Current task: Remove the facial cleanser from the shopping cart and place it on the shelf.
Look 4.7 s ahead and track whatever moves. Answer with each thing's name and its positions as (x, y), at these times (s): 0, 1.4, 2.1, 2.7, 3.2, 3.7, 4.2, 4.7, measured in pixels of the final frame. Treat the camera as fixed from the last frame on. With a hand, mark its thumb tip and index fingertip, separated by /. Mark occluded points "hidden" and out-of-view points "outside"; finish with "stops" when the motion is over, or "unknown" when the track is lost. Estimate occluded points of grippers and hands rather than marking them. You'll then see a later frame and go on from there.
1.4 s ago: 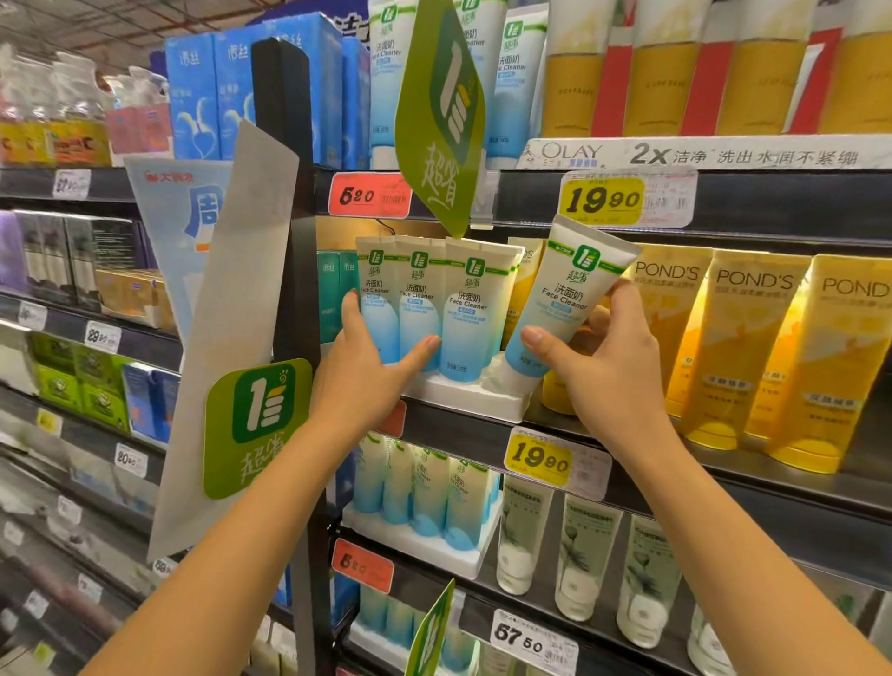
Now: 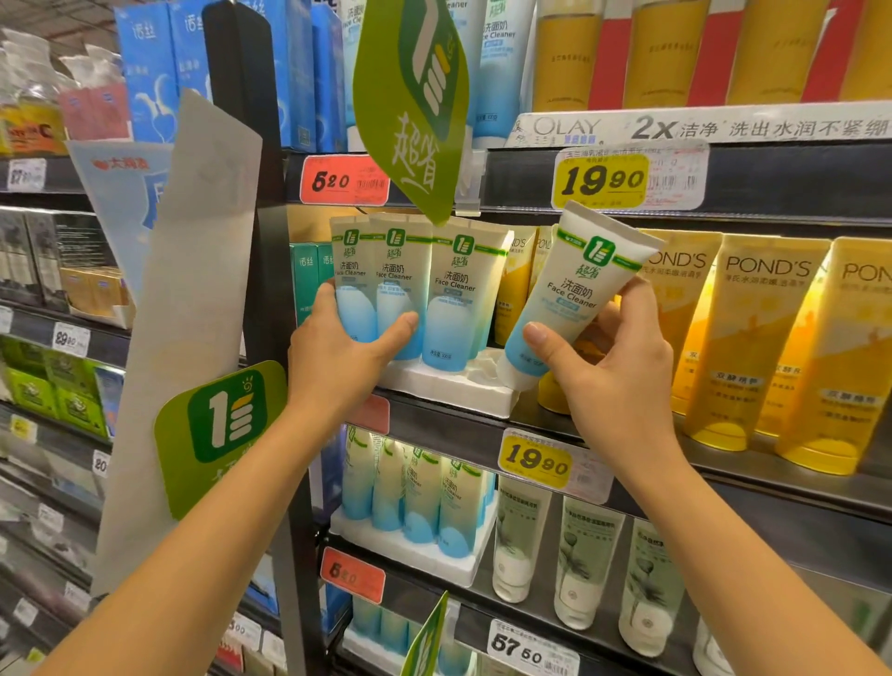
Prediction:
blue and white face cleanser tube: (576, 293) (508, 301) (510, 304) (510, 304) hidden hidden hidden hidden
white display tray of cleanser tubes: (435, 385) (412, 414) (416, 414) (418, 398) hidden hidden hidden hidden
left hand: (411, 309)/(360, 281) (380, 351)/(329, 294) (415, 404)/(319, 291) (421, 495)/(414, 470) outside unknown
right hand: (525, 325)/(580, 282) (492, 326)/(525, 281) (501, 360)/(516, 326) (680, 522)/(667, 504) unknown

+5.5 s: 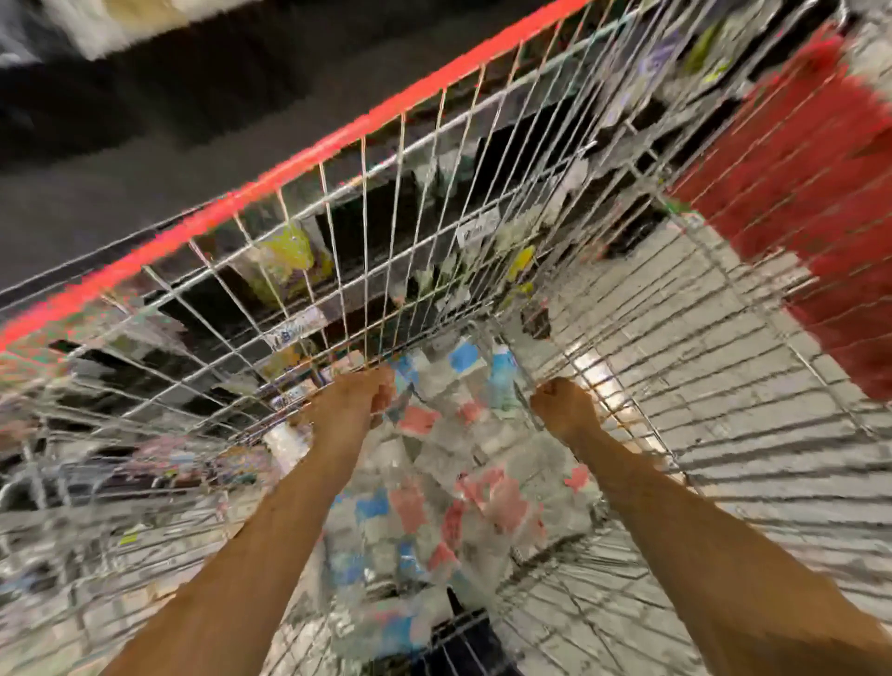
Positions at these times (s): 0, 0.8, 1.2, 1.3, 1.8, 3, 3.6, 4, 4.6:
blue and white face cleanser tube: (503, 376) (501, 374) (508, 375) (504, 393) (486, 477) (422, 497) hidden hidden hidden
blue and white face cleanser tube: (390, 637) (390, 637) (390, 637) (390, 637) (391, 637) outside hidden hidden hidden
left hand: (378, 374)/(387, 389) (332, 462)/(340, 460) (365, 515)/(370, 513) unknown
right hand: (530, 398)/(531, 405) (488, 399)/(504, 395) (514, 391)/(523, 384) unknown

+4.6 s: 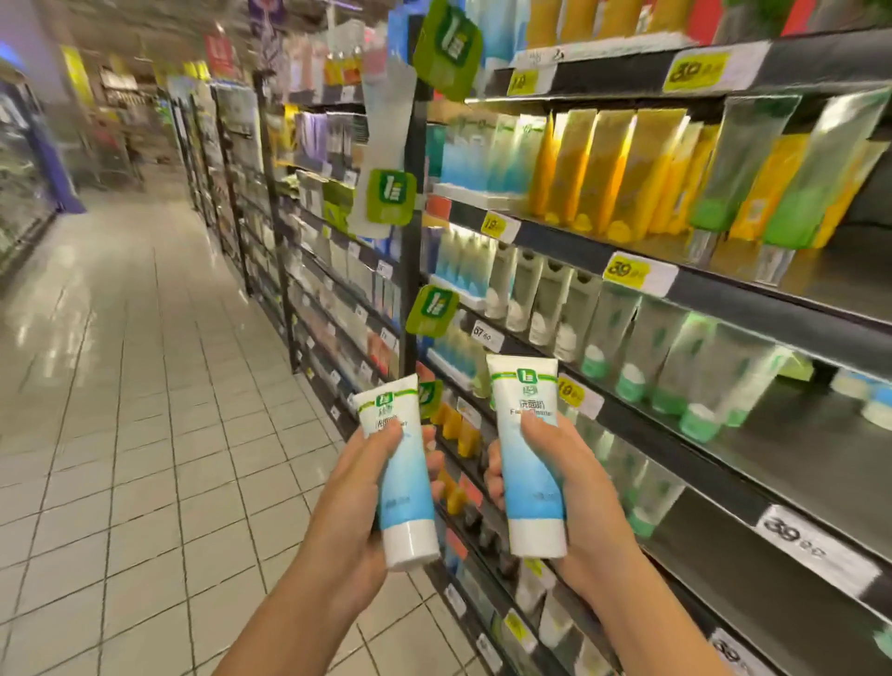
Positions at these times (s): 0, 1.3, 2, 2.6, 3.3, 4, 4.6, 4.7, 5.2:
blue and white face cleanser tube: (530, 454) (511, 154) (512, 156) (509, 156) (492, 153) (474, 151) hidden hidden hidden
blue and white face cleanser tube: (400, 471) (401, 207) (411, 206) (431, 183) (482, 148) (482, 161) (494, 149) stops
left hand: (401, 418)/(413, 409) (408, 188)/(428, 188) (419, 189)/(436, 186) (436, 162)/(451, 151) (478, 135)/(483, 121) (479, 128)/(484, 112) stops
right hand: (510, 416)/(496, 408) (501, 156)/(530, 144) (516, 128)/(530, 118) (515, 138)/(520, 115) (471, 171)/(489, 154) (470, 172)/(486, 168) (480, 166)/(496, 152) (481, 169)/(501, 156) (488, 146)/(505, 142)

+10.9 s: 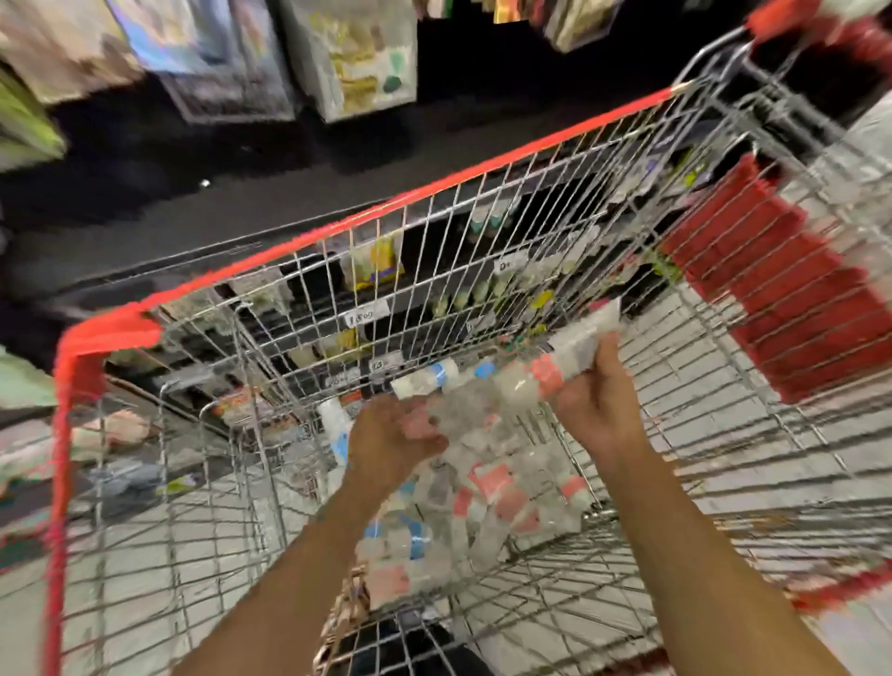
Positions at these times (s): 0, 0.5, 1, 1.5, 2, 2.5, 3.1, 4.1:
white tube with pink label: (449, 411) (372, 425) (266, 391) outside hidden hidden hidden hidden
white tube with pink label: (560, 362) (511, 428) (412, 500) (231, 528) outside hidden hidden hidden
left hand: (446, 437)/(426, 407) (377, 436)/(368, 355) (284, 358)/(302, 348) outside/(12, 443) unknown
right hand: (598, 330)/(569, 323) (536, 328)/(488, 355) (468, 389)/(419, 378) (301, 364)/(209, 386) unknown

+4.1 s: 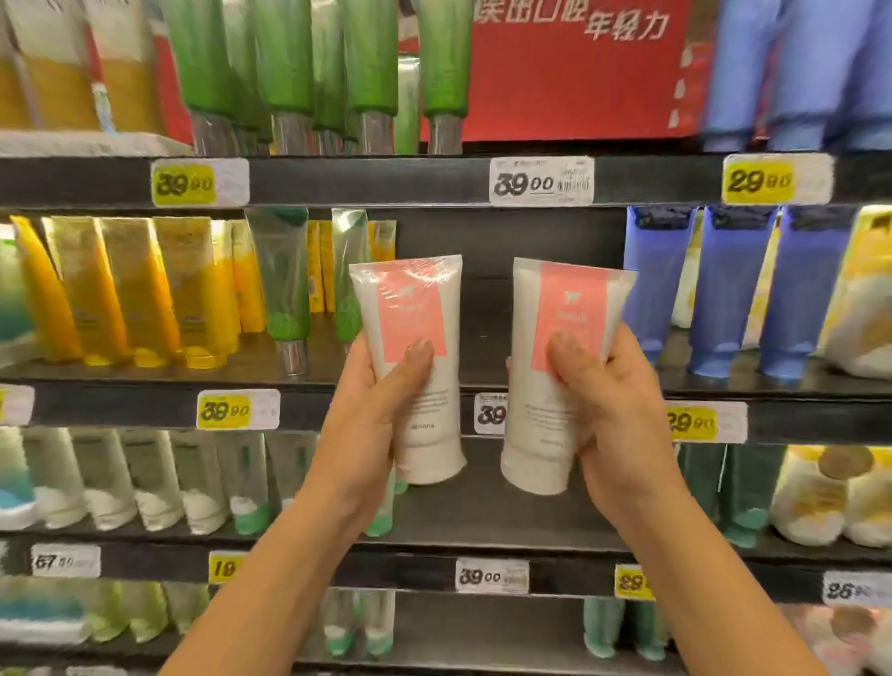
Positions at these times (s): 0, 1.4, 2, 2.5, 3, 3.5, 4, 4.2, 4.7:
white tube with pink label: (417, 369) (464, 303) (463, 298) (460, 289) (458, 287) (453, 302) hidden hidden hidden
white tube with pink label: (557, 374) (551, 309) (533, 300) (522, 291) (524, 288) (519, 305) hidden hidden hidden
left hand: (426, 346)/(424, 314) (477, 286)/(464, 271) (484, 324)/(441, 290) (471, 330)/(437, 303) (464, 324)/(440, 303) (512, 557)/(528, 554) outside outside unknown
right hand: (554, 336)/(554, 317) (527, 308)/(565, 271) (510, 337)/(547, 299) (503, 327)/(537, 305) (515, 329)/(543, 312) (658, 597)/(648, 598) outside unknown

